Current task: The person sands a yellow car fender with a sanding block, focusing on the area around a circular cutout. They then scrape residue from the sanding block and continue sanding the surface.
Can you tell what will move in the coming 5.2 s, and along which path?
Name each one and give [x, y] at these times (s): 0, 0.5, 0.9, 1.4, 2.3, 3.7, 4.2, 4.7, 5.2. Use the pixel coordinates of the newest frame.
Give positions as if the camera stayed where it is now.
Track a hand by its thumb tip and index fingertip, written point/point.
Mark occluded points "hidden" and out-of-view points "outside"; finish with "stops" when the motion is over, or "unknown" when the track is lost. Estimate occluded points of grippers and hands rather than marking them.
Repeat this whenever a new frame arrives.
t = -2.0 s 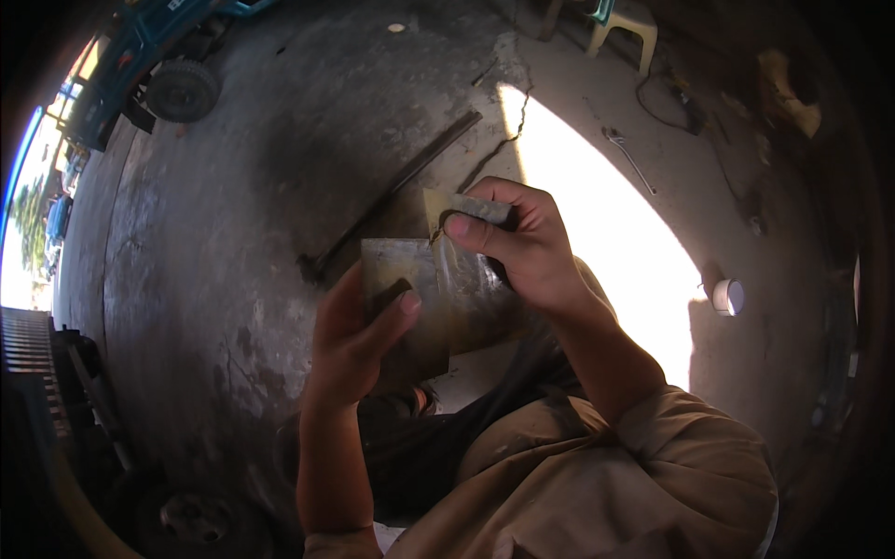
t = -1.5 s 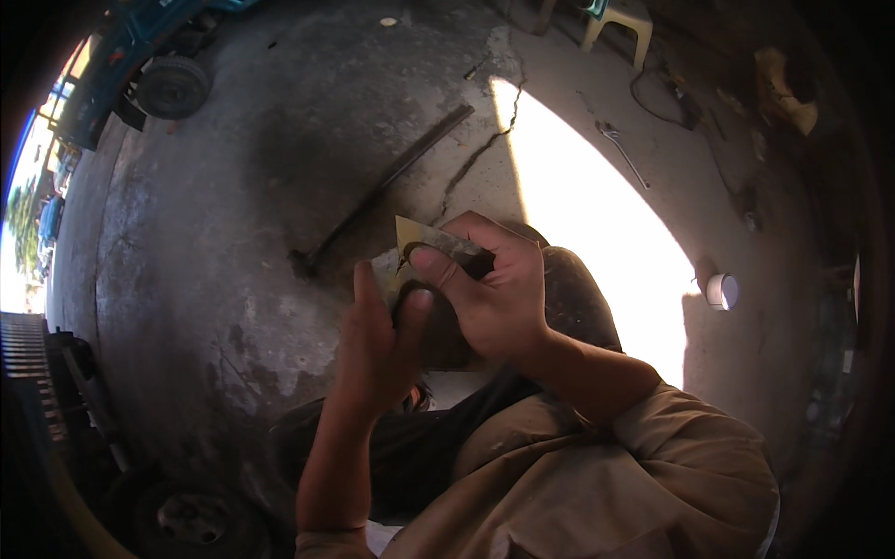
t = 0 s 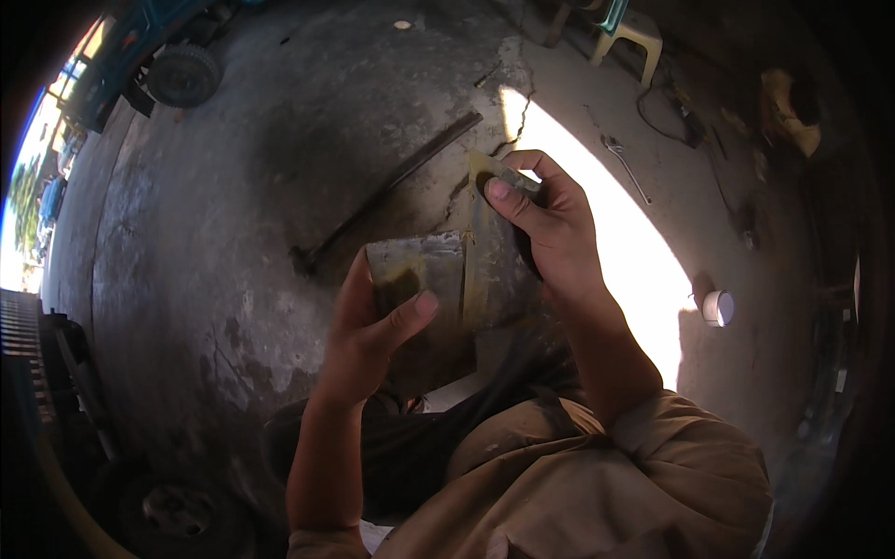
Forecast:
rectangular metal putty scraper: [420, 305] [437, 290] [434, 297] [415, 261] [406, 243] [419, 254] [445, 261] [465, 283] [391, 276]
rectangular metal putty scraper: [501, 240] [497, 273] [482, 259] [504, 276] [496, 237] [513, 330] [490, 329] [533, 366] [545, 186]
left hand: [432, 284]/[419, 240] [435, 301]/[431, 295] [420, 300]/[415, 294] [388, 292]/[398, 303] [382, 263]/[392, 248] [415, 277]/[414, 255] [439, 291]/[442, 270] [428, 251]/[439, 237] [335, 248]/[344, 240]
right hand: [494, 180]/[495, 173] [464, 218]/[460, 216] [465, 190]/[456, 188] [501, 190]/[477, 204] [520, 175]/[509, 176] [493, 289]/[468, 230] [479, 294]/[467, 268] [507, 333]/[503, 299] [570, 155]/[559, 134]

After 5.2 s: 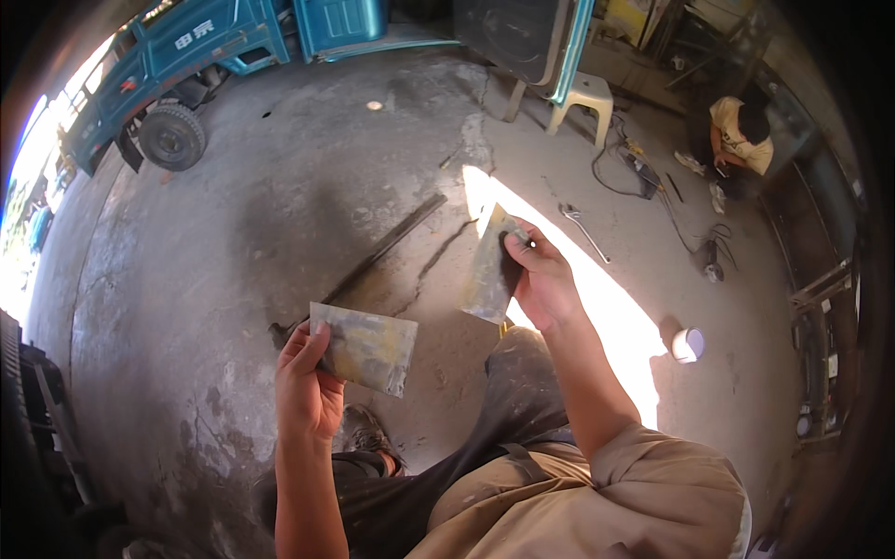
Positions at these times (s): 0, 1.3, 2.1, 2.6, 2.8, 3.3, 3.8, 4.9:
rectangular metal putty scraper: [364, 349] [374, 343] [402, 381] [419, 385] [413, 384] [373, 332] [366, 317] [384, 359]
rectangular metal putty scraper: [494, 266] [425, 328] [486, 261] [434, 305] [454, 354] [493, 305] [438, 293] [487, 290]
left hand: [316, 325]/[323, 318] [356, 345]/[350, 316] [385, 339]/[386, 334] [398, 350]/[390, 354] [389, 345]/[383, 354] [354, 330]/[349, 331] [372, 350]/[361, 354] [379, 384]/[372, 370]
right hand: [513, 236]/[504, 219] [443, 351]/[419, 331] [485, 230]/[451, 224] [412, 301]/[378, 293] [410, 351]/[396, 346] [505, 283]/[500, 285] [447, 299]/[447, 290] [499, 276]/[485, 277]

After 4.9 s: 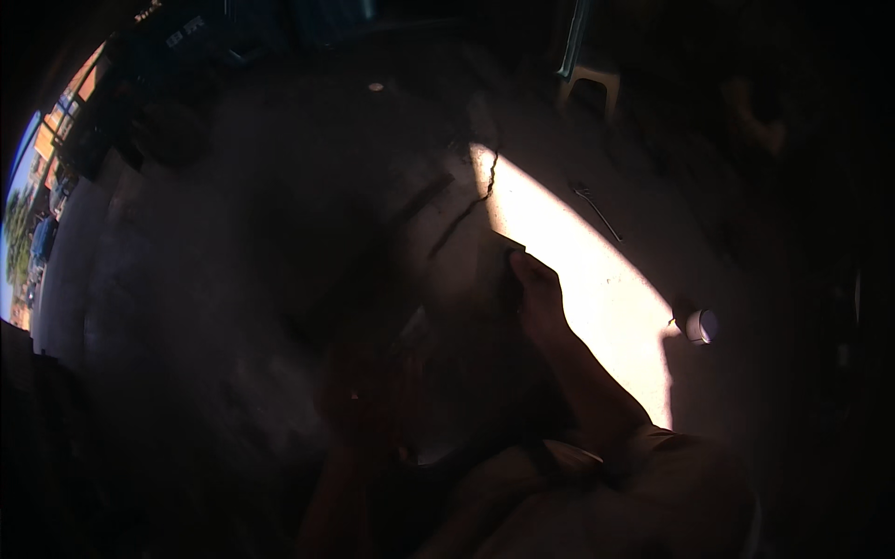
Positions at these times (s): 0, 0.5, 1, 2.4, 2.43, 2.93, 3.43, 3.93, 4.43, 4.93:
rectangular metal putty scraper: [399, 349] [400, 390] [422, 399] [464, 347] [462, 346] [396, 310] [360, 306] [326, 288] [323, 304] [333, 313]
rectangular metal putty scraper: [503, 273] [473, 299] [449, 318] [478, 398] [477, 398] [461, 368] [445, 338] [492, 295] [501, 321] [491, 298]
left hand: [394, 376]/[386, 361] [373, 326]/[398, 322] [438, 366]/[431, 361] [417, 346]/[412, 334] [418, 347]/[414, 337] [374, 313]/[375, 315] [345, 302]/[350, 303] [272, 304]/[279, 300] [270, 308]/[283, 296] [342, 346]/[326, 319]
right hand: [515, 258]/[500, 260] [490, 270]/[477, 270] [467, 303]/[465, 307] [454, 325]/[432, 340] [453, 324]/[431, 339] [418, 408]/[417, 400] [447, 343]/[440, 336] [507, 261]/[470, 267] [496, 307]/[471, 296] [504, 269]/[485, 271]

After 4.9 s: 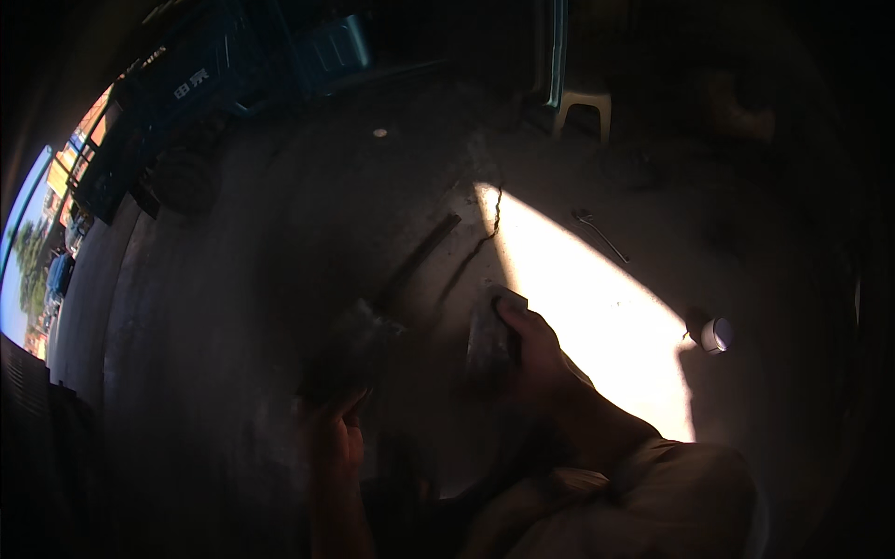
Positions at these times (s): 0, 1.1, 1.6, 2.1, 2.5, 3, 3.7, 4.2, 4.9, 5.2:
rectangular metal putty scraper: [350, 356] [422, 389] [427, 378] [431, 382] [429, 407] [424, 399] [436, 384] [440, 386] [453, 391] [459, 393]
rectangular metal putty scraper: [494, 335] [451, 368] [443, 371] [445, 378] [437, 400] [438, 382] [460, 384] [451, 404] [467, 387] [473, 381]
left hand: [358, 386]/[343, 362] [435, 392]/[413, 356] [440, 393]/[414, 354] [448, 401]/[421, 364] [451, 413]/[444, 397] [436, 398]/[427, 370] [437, 389]/[423, 366] [443, 400]/[418, 369] [457, 413]/[453, 386] [448, 376]/[441, 358]
right hand: [503, 307]/[487, 310] [439, 346]/[445, 340] [435, 356]/[439, 351] [435, 367]/[439, 359] [425, 394]/[427, 384] [427, 376]/[423, 356] [436, 357]/[445, 347] [429, 385]/[434, 373] [432, 399]/[432, 384] [463, 344]/[471, 343]

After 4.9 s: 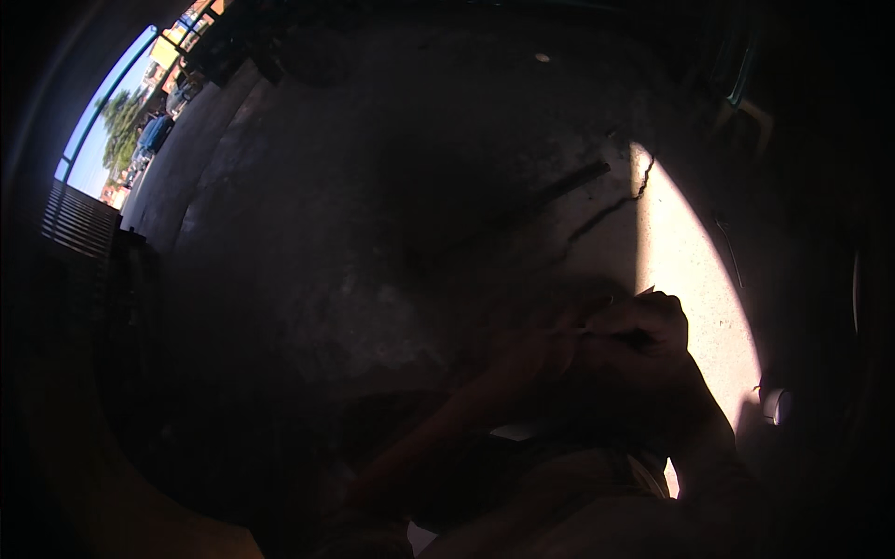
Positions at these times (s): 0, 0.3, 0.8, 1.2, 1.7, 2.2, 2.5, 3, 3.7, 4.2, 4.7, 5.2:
rectangular metal putty scraper: [595, 339] [598, 344] [600, 372] [596, 369] [601, 375] [603, 364] [608, 355] [600, 351] [589, 371] [590, 353] [584, 354] [593, 370]
rectangular metal putty scraper: [617, 341] [621, 337] [618, 347] [612, 351] [621, 342] [618, 346] [630, 330] [617, 329] [608, 367] [608, 353] [604, 357] [606, 374]
left hand: [577, 363]/[582, 333] [600, 322]/[592, 300] [606, 364]/[588, 329] [608, 347]/[591, 326] [610, 340]/[591, 327] [601, 353]/[582, 316] [609, 334]/[594, 316] [602, 332]/[587, 333] [580, 306]/[574, 316] [552, 289]/[540, 306] [549, 284]/[543, 298] [589, 351]/[577, 353]
right hand: [591, 340]/[601, 325] [630, 295]/[633, 297] [619, 329]/[626, 321] [618, 319]/[623, 310] [624, 313]/[630, 305] [608, 326]/[614, 313] [635, 293]/[643, 285] [623, 292]/[628, 279] [603, 332]/[604, 320] [604, 310]/[601, 296] [600, 310]/[597, 296] [596, 328]/[592, 314]

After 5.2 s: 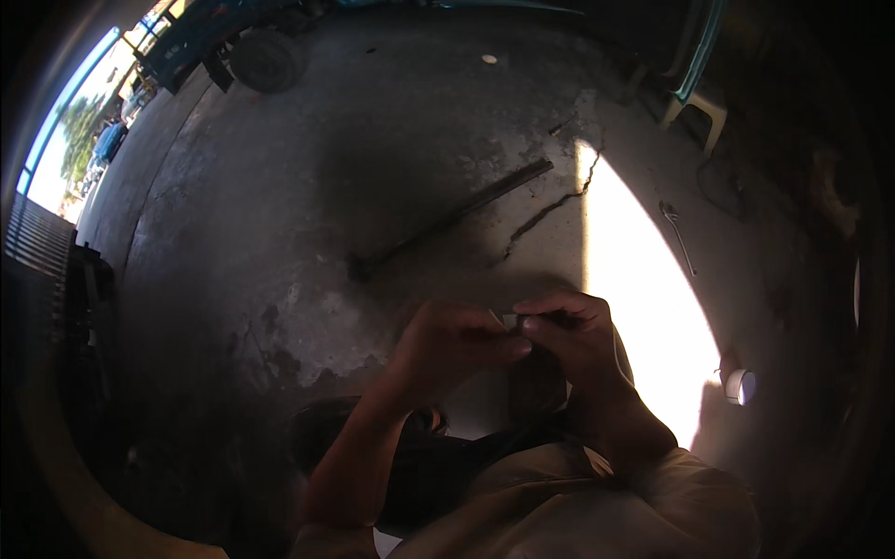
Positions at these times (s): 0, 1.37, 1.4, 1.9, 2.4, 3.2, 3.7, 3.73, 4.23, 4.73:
rectangular metal putty scraper: [526, 366] [540, 353] [538, 352] [522, 360] [548, 345] [484, 337] [478, 339] [477, 338] [473, 327] [502, 330]
rectangular metal putty scraper: [541, 369] [551, 345] [550, 345] [543, 353] [561, 332] [582, 324] [567, 394] [567, 394] [563, 393] [534, 367]
left hand: [518, 347]/[508, 350] [498, 284]/[494, 285] [505, 289]/[500, 287] [514, 320]/[504, 316] [529, 317]/[512, 319] [480, 269]/[461, 305] [460, 260]/[443, 300] [459, 259]/[442, 299] [441, 253]/[429, 281] [488, 280]/[473, 258]
right hand: [526, 324]/[521, 310] [554, 294]/[553, 283] [555, 296]/[554, 285] [548, 321]/[541, 309] [578, 286]/[572, 272] [597, 270]/[577, 272] [540, 323]/[531, 326] [538, 326]/[530, 330] [536, 338]/[537, 347] [519, 328]/[518, 310]

